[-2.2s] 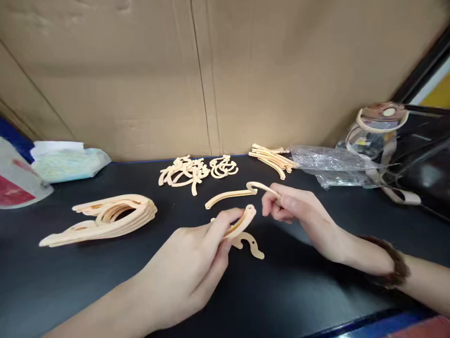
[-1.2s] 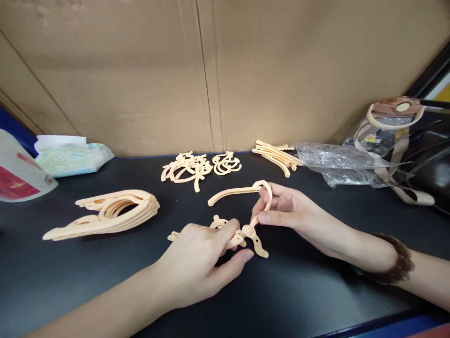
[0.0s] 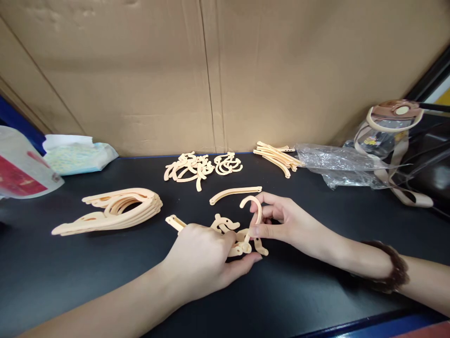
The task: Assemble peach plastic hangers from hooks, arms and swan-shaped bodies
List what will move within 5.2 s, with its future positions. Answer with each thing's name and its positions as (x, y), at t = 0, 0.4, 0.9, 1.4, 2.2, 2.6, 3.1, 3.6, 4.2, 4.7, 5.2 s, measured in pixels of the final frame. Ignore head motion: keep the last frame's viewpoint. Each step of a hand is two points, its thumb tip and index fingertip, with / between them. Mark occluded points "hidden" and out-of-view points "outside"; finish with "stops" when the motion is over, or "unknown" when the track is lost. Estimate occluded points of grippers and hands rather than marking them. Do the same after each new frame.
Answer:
peach plastic hanger hook: (258, 209) (261, 213) (250, 183) (225, 163) (226, 162) (238, 168) (222, 164) (223, 164) (240, 180) (243, 186) (245, 189)
peach plastic hanger arm: (205, 239) (202, 238) (191, 229) (174, 219) (184, 216) (190, 218) (185, 219) (186, 220) (193, 223) (195, 226) (196, 226)
peach plastic hanger arm: (235, 191) (235, 191) (235, 191) (244, 194) (258, 212) (257, 208) (248, 203) (249, 197) (254, 200) (257, 202) (258, 203)
left hand: (253, 251)/(229, 253) (234, 245)/(223, 253) (226, 221)/(230, 219) (210, 200)/(211, 195) (226, 212)/(219, 204) (228, 216)/(225, 209) (220, 208)/(211, 213) (218, 205)/(216, 206) (226, 210)/(223, 232) (235, 217)/(244, 224) (234, 218)/(246, 223)
right hand: (244, 235)/(251, 213) (247, 237)/(257, 229) (263, 196)/(254, 183) (263, 201)/(264, 193) (270, 177)/(278, 200) (270, 176)/(276, 200) (261, 199)/(262, 203) (263, 197)/(259, 198) (264, 199)/(263, 200) (267, 198)/(268, 200) (269, 200)/(270, 201)

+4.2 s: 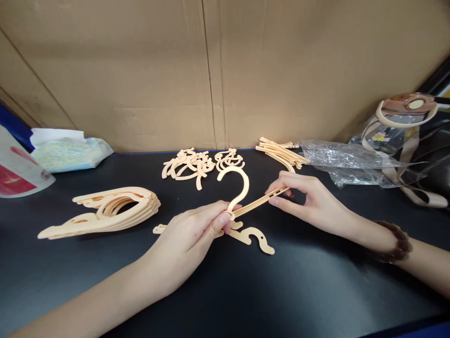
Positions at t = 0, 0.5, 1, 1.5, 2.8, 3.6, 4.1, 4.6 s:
peach plastic hanger hook: (245, 179) (248, 185) (250, 189) (249, 188) (245, 199) (256, 109) (273, 116) (351, 136)
peach plastic hanger arm: (193, 226) (196, 229) (197, 230) (196, 230) (188, 232) (230, 176) (243, 186) (276, 200)
peach plastic hanger arm: (260, 201) (264, 203) (266, 204) (268, 203) (266, 207) (281, 164) (300, 170) (350, 211)
left hand: (230, 212)/(226, 235) (239, 220)/(249, 226) (239, 221)/(251, 226) (241, 224)/(248, 235) (235, 230)/(244, 232) (215, 198)/(220, 172) (219, 205)/(227, 190) (237, 233)/(236, 197)
right hand: (270, 199)/(269, 200) (273, 199)/(274, 200) (276, 200)/(277, 202) (281, 200)/(280, 200) (274, 204)/(277, 204) (297, 162)/(299, 169) (287, 192)/(283, 165) (283, 201)/(261, 200)

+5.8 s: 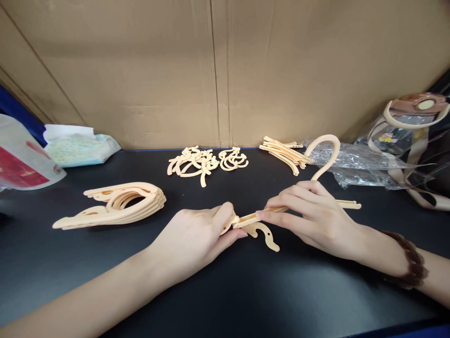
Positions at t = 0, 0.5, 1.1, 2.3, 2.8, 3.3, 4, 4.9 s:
peach plastic hanger hook: (335, 146) (332, 145) (298, 154) (291, 169) (289, 174) (291, 163) (274, 167) (269, 143)
peach plastic hanger arm: (269, 212) (269, 212) (266, 216) (263, 219) (264, 219) (262, 214) (253, 199) (244, 206)
peach plastic hanger arm: (334, 203) (334, 205) (341, 209) (345, 208) (344, 208) (330, 202) (302, 176) (288, 188)
peach swan-shaped plastic piece: (225, 226) (224, 225) (224, 229) (224, 230) (223, 230) (223, 222) (229, 191) (238, 199)
left hand: (247, 233)/(225, 233) (249, 231)/(220, 233) (245, 231)/(218, 236) (245, 230)/(213, 236) (244, 230)/(212, 234) (239, 222)/(216, 224) (208, 205)/(226, 204) (231, 220)/(234, 210)
right hand: (282, 212)/(261, 217) (280, 210)/(261, 214) (278, 214)/(255, 216) (275, 222)/(253, 213) (274, 222)/(252, 214) (268, 220)/(259, 207) (281, 180)/(293, 167) (277, 189)/(265, 181)

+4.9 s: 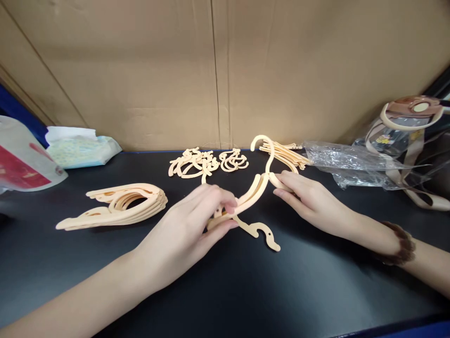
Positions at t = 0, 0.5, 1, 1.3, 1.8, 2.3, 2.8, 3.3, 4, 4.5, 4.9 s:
peach plastic hanger hook: (269, 145) (268, 144) (257, 156) (239, 184) (231, 203) (236, 213) (224, 192) (202, 210) (168, 236) (165, 227) (175, 233)
peach plastic hanger arm: (245, 206) (243, 204) (232, 193) (209, 210) (147, 260) (189, 224) (177, 207) (168, 215) (125, 256) (124, 259) (138, 264)
peach plastic hanger arm: (288, 188) (289, 187) (290, 186) (293, 201) (277, 215) (260, 215) (244, 254) (218, 249) (212, 279) (199, 245) (213, 260)
peach swan-shaped plastic piece: (239, 199) (227, 203) (213, 181) (200, 191) (143, 248) (209, 211) (204, 170) (194, 202) (143, 233) (139, 233) (143, 236)
peach swan-shaped plastic piece: (255, 229) (255, 229) (255, 229) (255, 229) (255, 229) (255, 229) (255, 229) (255, 229) (264, 227) (268, 201) (273, 198)
left hand: (233, 220)/(235, 210) (230, 215)/(239, 188) (218, 181)/(224, 190) (245, 216)/(244, 201) (252, 230)/(272, 232) (254, 244)/(240, 262) (260, 267)/(282, 239) (255, 255)/(283, 214) (250, 255)/(272, 231) (247, 217)/(241, 247) unknown
right hand: (277, 190)/(265, 182) (278, 189)/(269, 165) (278, 194)/(263, 181) (281, 212)/(252, 209) (272, 225)/(263, 212) (275, 206)/(275, 194) (269, 233)/(266, 214) (274, 235)/(270, 238) (271, 229)/(265, 226) (282, 194)/(266, 205) (275, 200)/(263, 197)

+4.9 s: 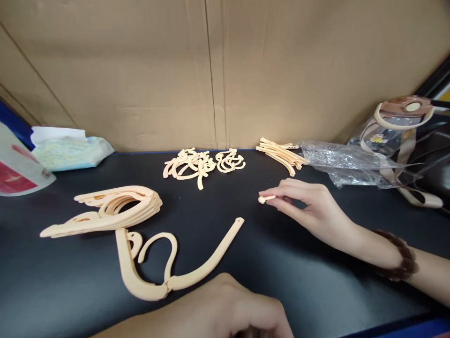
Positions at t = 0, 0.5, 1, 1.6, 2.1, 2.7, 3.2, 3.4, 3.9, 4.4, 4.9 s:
peach plastic hanger hook: (169, 238) (157, 236) (168, 208) (171, 205) (175, 208) (169, 204) (170, 204) (172, 206) (176, 210) (175, 213) (192, 224)
peach plastic hanger arm: (129, 272) (125, 268) (122, 266) (125, 261) (127, 259) (126, 259) (128, 255) (127, 256) (129, 258) (128, 259) (154, 262)
peach plastic hanger arm: (210, 265) (220, 256) (216, 234) (217, 242) (218, 242) (215, 239) (217, 242) (218, 245) (218, 246) (217, 249) (246, 252)
peach swan-shaped plastic piece: (134, 242) (133, 242) (107, 251) (110, 246) (113, 244) (111, 242) (114, 236) (115, 234) (118, 235) (119, 235) (156, 245)
peach swan-shaped plastic piece: (270, 199) (274, 208) (276, 217) (276, 232) (268, 227) (270, 225) (275, 231) (276, 235) (269, 240) (263, 233) (260, 194)
right hand: (272, 202)/(260, 199) (272, 209)/(276, 216) (271, 218)/(278, 226) (266, 244)/(276, 243) (264, 240)/(252, 225) (269, 239)/(256, 222) (270, 250)/(264, 243) (270, 255)/(265, 250) (268, 254)/(262, 253) (277, 238)/(261, 247) (284, 192)/(277, 195)

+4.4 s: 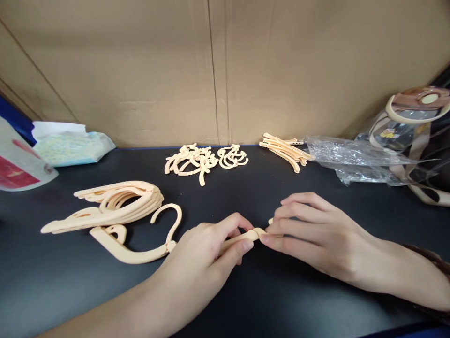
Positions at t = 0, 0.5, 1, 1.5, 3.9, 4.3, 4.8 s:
peach plastic hanger hook: (176, 209) (193, 221) (214, 202) (266, 212) hidden hidden hidden
peach plastic hanger arm: (127, 256) (154, 259) (166, 248) (261, 251) hidden hidden hidden
peach plastic hanger arm: (219, 247) (250, 250) (259, 237) (290, 213) hidden hidden hidden
peach swan-shaped plastic piece: (117, 232) (156, 243) (169, 237) (241, 234) hidden hidden hidden
peach swan-shaped plastic piece: (267, 231) (264, 190) (276, 224) (270, 192) hidden hidden hidden
left hand: (252, 237)/(253, 243) (247, 256)/(262, 248) (251, 256)/(261, 237) (250, 253)/(255, 213) unknown
right hand: (282, 237)/(265, 245) (289, 188)/(281, 191) (276, 235)/(266, 234) (272, 210)/(269, 197) (271, 209)/(267, 204) stops

